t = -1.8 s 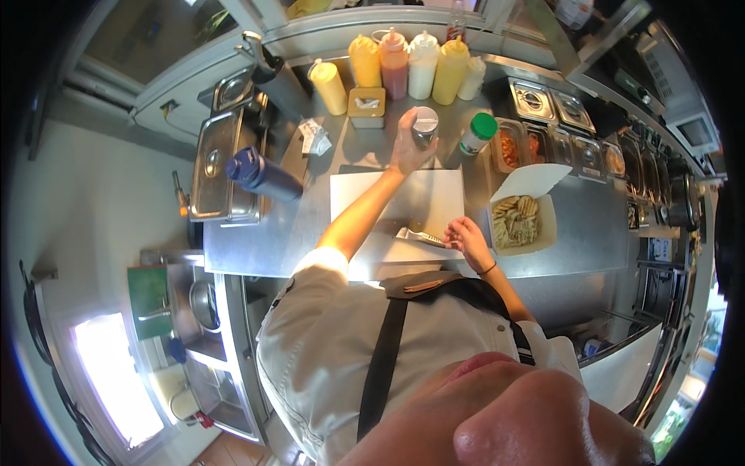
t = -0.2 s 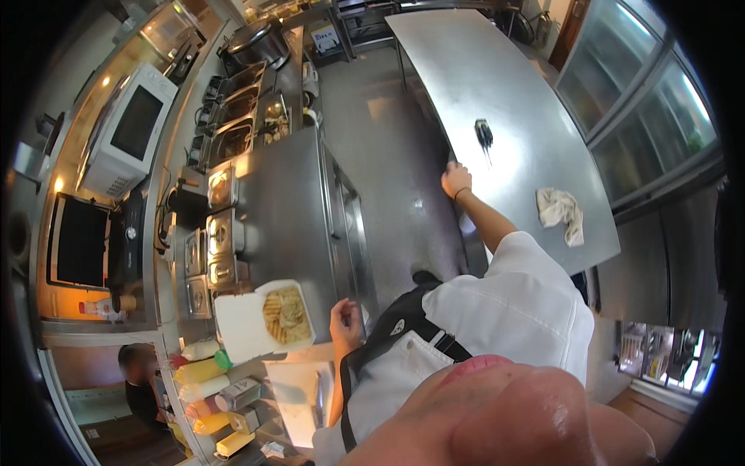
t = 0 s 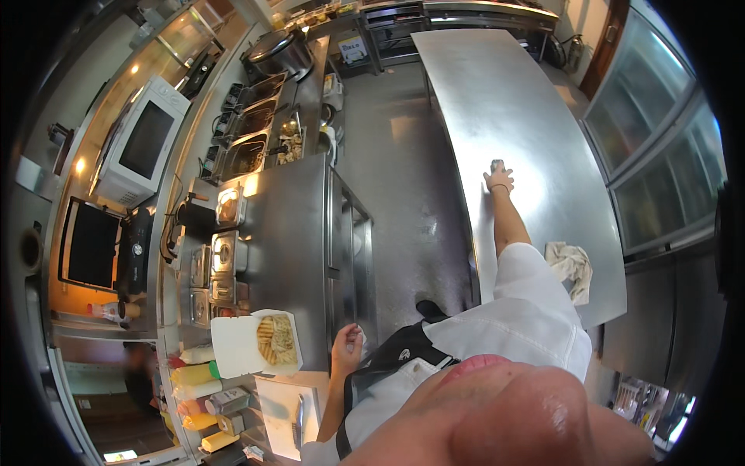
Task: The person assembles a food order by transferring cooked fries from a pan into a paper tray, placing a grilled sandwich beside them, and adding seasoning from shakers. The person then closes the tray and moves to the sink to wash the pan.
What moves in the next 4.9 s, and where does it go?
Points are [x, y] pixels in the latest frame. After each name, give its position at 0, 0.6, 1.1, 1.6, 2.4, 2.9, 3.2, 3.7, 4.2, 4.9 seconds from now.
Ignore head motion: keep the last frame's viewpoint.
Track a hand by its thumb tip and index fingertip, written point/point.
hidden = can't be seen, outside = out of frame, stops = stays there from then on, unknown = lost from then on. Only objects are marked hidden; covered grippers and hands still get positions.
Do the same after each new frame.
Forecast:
black walkie-talkie with tape label: [498, 169] [384, 315] [333, 367] outside outside outside outside outside outside outside
left hand: [359, 336]/[353, 325] [395, 319]/[375, 301] [317, 371]/[321, 344] outside/[253, 427] outside outside outside outside outside [292, 379]/[296, 377]
right hand: [486, 174]/[502, 162] [368, 293]/[378, 317] [356, 298]/[367, 311] [307, 323]/[318, 328] [312, 277]/[313, 279] [299, 265]/[300, 265] [298, 259]/[298, 263] [301, 257]/[303, 260] [291, 264]/[292, 266] [275, 288]/[289, 291]

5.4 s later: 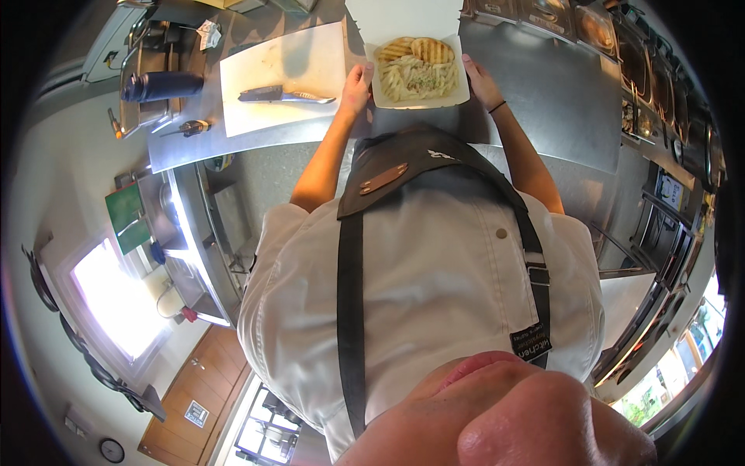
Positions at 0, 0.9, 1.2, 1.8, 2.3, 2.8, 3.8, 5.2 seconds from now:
left hand: [371, 65]/[372, 78] [370, 77]/[374, 94] [377, 82]/[372, 95] [376, 82]/[367, 91] [373, 60]/[363, 61] [366, 55]/[373, 46] [407, 73]/[406, 46] [403, 106]/[403, 71]
right hand: [466, 56]/[455, 69] [467, 72]/[464, 92] [462, 81]/[466, 90] [463, 84]/[468, 91] [459, 55]/[464, 60] [464, 44]/[454, 34] [427, 71]/[424, 41] [455, 85]/[445, 49]

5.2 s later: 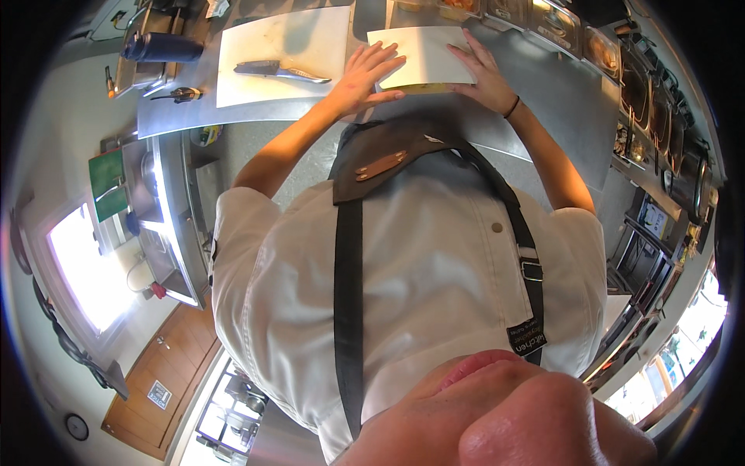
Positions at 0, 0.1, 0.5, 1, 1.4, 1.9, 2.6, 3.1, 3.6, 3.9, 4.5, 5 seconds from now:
white paper takeout box with food: [421, 61] [422, 60] [421, 60] [421, 59] [420, 59] [421, 65] [417, 61] [418, 61] [420, 60] [421, 64] [335, 33] hidden
left hand: [399, 94]/[404, 61] [399, 80]/[409, 55] [389, 46]/[416, 38] [401, 45]/[411, 26] [397, 42]/[406, 25] [394, 49]/[406, 24] [384, 94]/[384, 87] [376, 102]/[385, 91] [388, 75]/[368, 68] [396, 75]/[377, 67] [268, 54]/[287, 45] [235, 83]/[231, 77]
right hand: [453, 81]/[449, 45] [461, 74]/[447, 43] [466, 48]/[437, 29] [453, 42]/[444, 21] [454, 40]/[448, 23] [461, 49]/[453, 33] [462, 90]/[461, 81] [465, 97]/[459, 89] [459, 66]/[463, 66] [455, 72]/[450, 71] [386, 43]/[368, 42] unknown

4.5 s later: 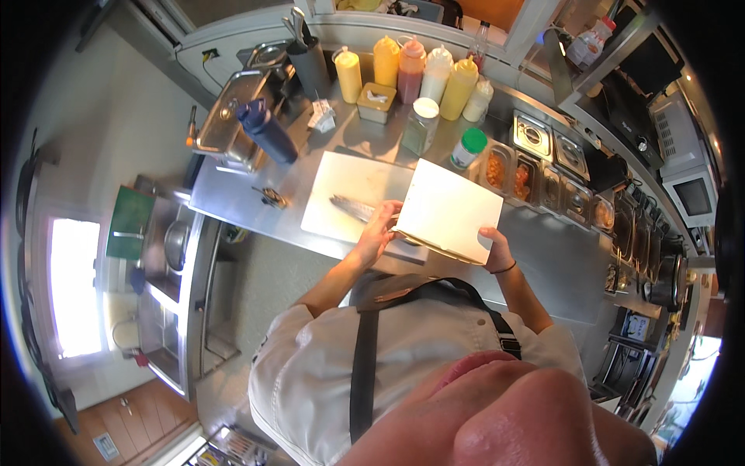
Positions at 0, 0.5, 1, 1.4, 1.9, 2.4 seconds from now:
white paper takeout box with food: [449, 212] [434, 51] [440, 10] [446, 20] [453, 28] [440, 21]
left hand: [392, 209]/[401, 204] [325, 211]/[322, 203] [331, 227]/[325, 217] stops
right hand: [482, 230]/[463, 223] [497, 85]/[467, 72] [465, 15]/[460, 17] [461, 18]/[459, 19] [464, 27]/[466, 33] [470, 30]/[479, 38]

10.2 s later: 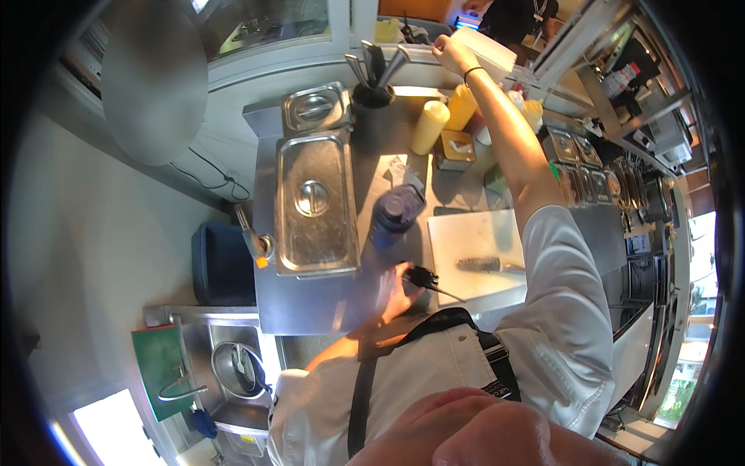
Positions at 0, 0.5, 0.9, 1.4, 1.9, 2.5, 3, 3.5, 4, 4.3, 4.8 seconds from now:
black walkie-talkie: [417, 37] [417, 37] [434, 35] [460, 34] [565, 307] [624, 312] [610, 331] [657, 285] [654, 305] [672, 312] [660, 330]
left hand: [423, 290]/[411, 263] [408, 288]/[403, 265] [409, 291]/[402, 267] [398, 290]/[391, 271] [538, 281]/[537, 271] [611, 267]/[602, 273] [624, 278]/[621, 275] [618, 242]/[614, 240] [655, 281]/[650, 277] [655, 291]/[650, 288] [652, 333]/[650, 333]
right hand: [430, 49]/[435, 46] [420, 47]/[430, 39] [427, 22]/[458, 21] [473, 20]/[461, 23] [580, 306]/[560, 297] [629, 308]/[622, 308] [614, 329]/[610, 330] [658, 282]/[655, 284] [657, 306]/[654, 305] [673, 313]/[671, 313] [660, 336]/[660, 331]

